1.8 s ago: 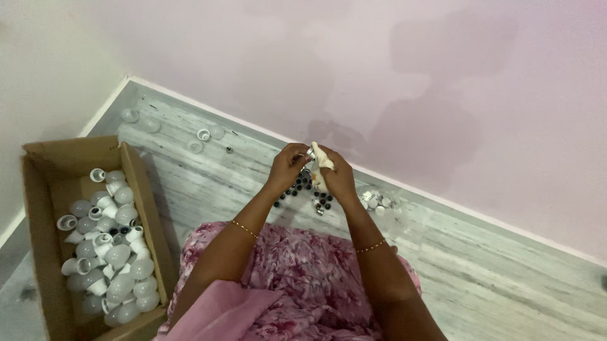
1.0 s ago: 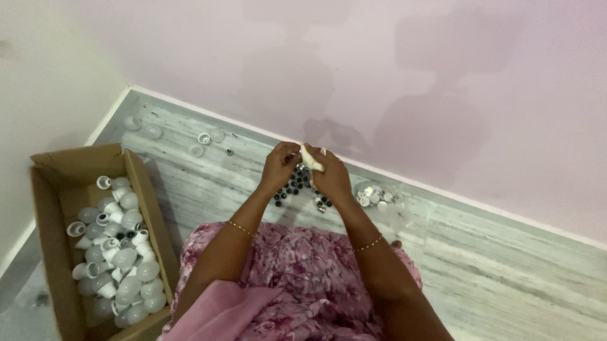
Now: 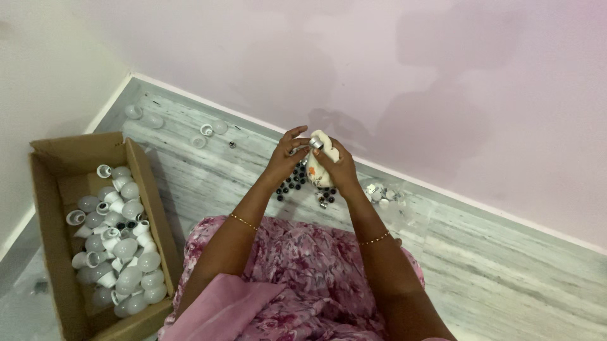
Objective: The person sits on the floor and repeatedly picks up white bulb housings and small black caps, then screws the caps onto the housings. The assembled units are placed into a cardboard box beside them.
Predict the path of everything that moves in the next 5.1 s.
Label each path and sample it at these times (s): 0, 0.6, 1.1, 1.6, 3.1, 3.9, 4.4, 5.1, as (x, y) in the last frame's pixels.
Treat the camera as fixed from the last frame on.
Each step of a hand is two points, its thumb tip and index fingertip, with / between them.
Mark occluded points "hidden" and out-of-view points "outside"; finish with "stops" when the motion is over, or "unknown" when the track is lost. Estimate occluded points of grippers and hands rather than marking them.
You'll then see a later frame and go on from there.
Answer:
silver and black bulb cap: (316, 143) (313, 146) (303, 137) (300, 137) (297, 158) (92, 196) hidden hidden
left hand: (308, 150)/(312, 142) (307, 148)/(312, 143) (299, 139)/(303, 137) (305, 145)/(304, 138) (300, 142)/(304, 153) (91, 185)/(94, 204) (144, 124)/(122, 128) (288, 200)/(285, 192)
right hand: (314, 150)/(317, 137) (314, 153)/(314, 148) (323, 149)/(321, 146) (324, 153)/(324, 145) (316, 172)/(299, 157) (320, 145)/(321, 135) (319, 142)/(319, 132) (327, 146)/(330, 135)

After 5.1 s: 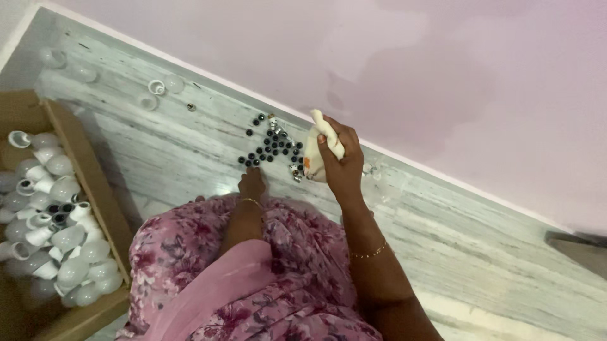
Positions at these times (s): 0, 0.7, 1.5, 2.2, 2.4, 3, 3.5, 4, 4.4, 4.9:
cream patterned cloth: (319, 145) (336, 143) (299, 146) (301, 157) (301, 161) (301, 163) (308, 150) (311, 157) (305, 155) (306, 143)
silver and black bulb cap: hidden (283, 143) (286, 129) (293, 134) (296, 135) (293, 130) (304, 123) (304, 127) (301, 119) (292, 119)
left hand: (261, 176)/(257, 167) (294, 157)/(287, 146) (291, 137)/(293, 125) (294, 140)/(294, 129) (296, 139)/(295, 129) (289, 123)/(287, 114) (297, 129)/(297, 121) (297, 134)/(300, 121) (295, 127)/(297, 116) (292, 127)/(295, 124)
right hand: (320, 137)/(324, 121) (343, 131)/(347, 115) (305, 156)/(298, 124) (300, 149)/(304, 123) (299, 151)/(300, 126) (299, 148)/(291, 136) (305, 133)/(309, 120) (312, 139)/(302, 129) (306, 136)/(303, 125) (302, 136)/(306, 119)

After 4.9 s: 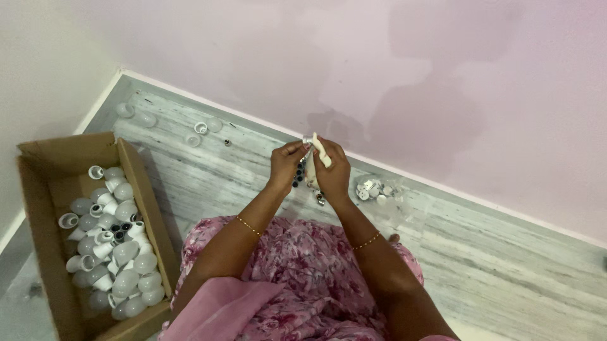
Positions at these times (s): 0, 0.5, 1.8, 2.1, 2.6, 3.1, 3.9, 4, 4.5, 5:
cream patterned cloth: (319, 157) (321, 156) (315, 157) (321, 166) (322, 164) (318, 171) (311, 157) (309, 171) (316, 172) (319, 164)
silver and black bulb cap: (307, 141) (308, 140) (305, 143) (311, 146) (307, 143) (306, 149) (302, 145) (300, 148) (248, 123) hidden
left hand: (307, 147)/(311, 146) (308, 143)/(312, 142) (306, 149)/(309, 141) (318, 152)/(312, 150) (312, 149)/(308, 140) (309, 154)/(312, 141) (302, 142)/(308, 139) (304, 148)/(314, 140) (256, 128)/(256, 113) (106, 165)/(105, 159)
right hand: (315, 151)/(318, 138) (318, 149)/(319, 133) (314, 160)/(308, 140) (318, 149)/(317, 139) (322, 148)/(322, 138) (321, 149)/(315, 148) (315, 174)/(299, 150) (304, 172)/(298, 149) (318, 169)/(306, 150) (322, 159)/(315, 141)

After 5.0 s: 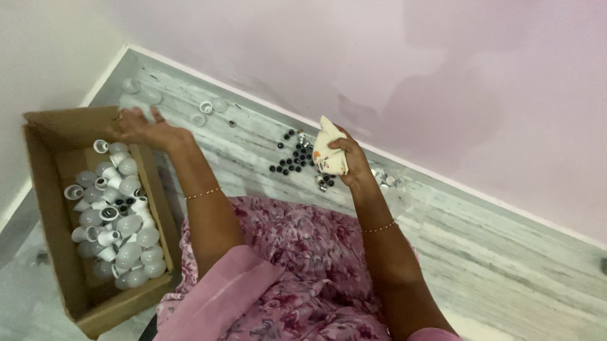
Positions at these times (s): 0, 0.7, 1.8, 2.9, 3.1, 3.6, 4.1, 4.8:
cream patterned cloth: (328, 149) (324, 153) (334, 160) (328, 144) (326, 148) (327, 146) (330, 142) (333, 133)
left hand: (114, 130)/(112, 124) (278, 178)/(278, 172) (290, 172)/(285, 170) (289, 175)/(289, 168) (290, 174)/(292, 166) (293, 178)/(292, 168) (290, 176)/(289, 170) (299, 128)/(296, 114)
right hand: (332, 144)/(326, 125) (329, 160)/(329, 134) (339, 157)/(338, 141) (336, 152)/(329, 126) (334, 154)/(327, 130) (334, 150)/(327, 125) (337, 149)/(331, 126) (341, 137)/(334, 120)

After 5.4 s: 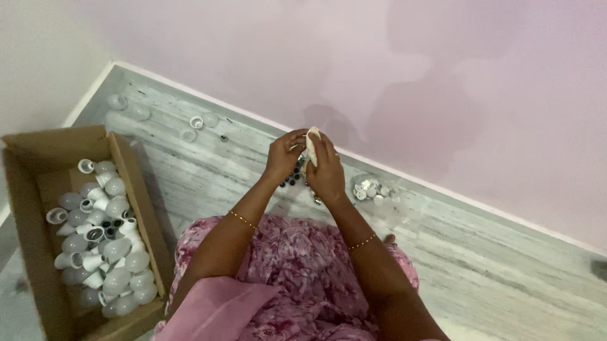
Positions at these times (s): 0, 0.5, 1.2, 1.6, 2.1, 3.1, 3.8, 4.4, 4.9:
cream patterned cloth: (312, 147) (305, 144) (306, 144) (320, 166) (318, 149) (327, 158) (319, 164) (330, 158) (324, 160)
silver and black bulb cap: (303, 140) (297, 136) (297, 133) (315, 138) (308, 137) (308, 127) (309, 133) stops
left hand: (304, 146)/(309, 130) (300, 142)/(301, 120) (300, 143)/(302, 121) (311, 140)/(316, 121) (310, 139)/(311, 129) (306, 135)/(305, 120) (309, 139)/(310, 126) (302, 131)/(306, 120) (314, 142)/(312, 129)
right hand: (313, 162)/(312, 133) (309, 168)/(304, 138) (306, 163)/(306, 133) (323, 145)/(315, 136) (313, 154)/(315, 130) (325, 149)/(326, 137) (319, 154)/(316, 140) (331, 149)/(326, 137) (325, 150)/(322, 141)

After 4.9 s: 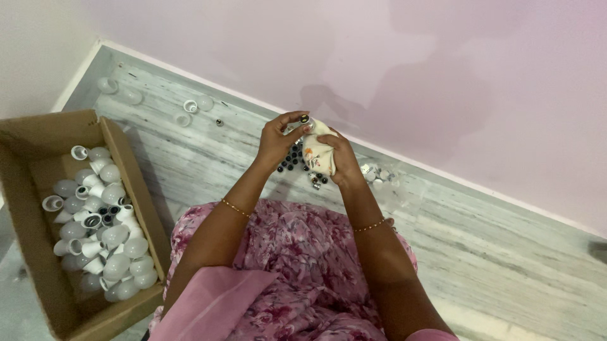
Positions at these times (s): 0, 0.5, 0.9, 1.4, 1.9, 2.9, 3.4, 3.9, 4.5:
cream patterned cloth: (319, 148) (306, 158) (301, 159) (303, 138) (302, 157) (313, 146) (318, 141) (320, 145) (315, 131)
silver and black bulb cap: (305, 120) (298, 124) (293, 123) (294, 126) (231, 115) hidden hidden hidden hidden
silver and black bulb cap: hidden hidden hidden hidden hidden (269, 161) (270, 158) (289, 131) (299, 124)
left hand: (308, 130)/(306, 116) (301, 123)/(299, 125) (302, 122)/(292, 118) (292, 125)/(294, 121) (243, 113)/(241, 112) (273, 175)/(271, 174) (277, 165)/(275, 164) (299, 142)/(296, 133) (309, 133)/(301, 114)
right hand: (320, 137)/(316, 129) (302, 154)/(304, 131) (296, 152)/(295, 130) (315, 155)/(293, 135) (298, 155)/(294, 133) (317, 154)/(309, 128) (321, 149)/(314, 126) (318, 137)/(320, 128) (312, 134)/(314, 111)

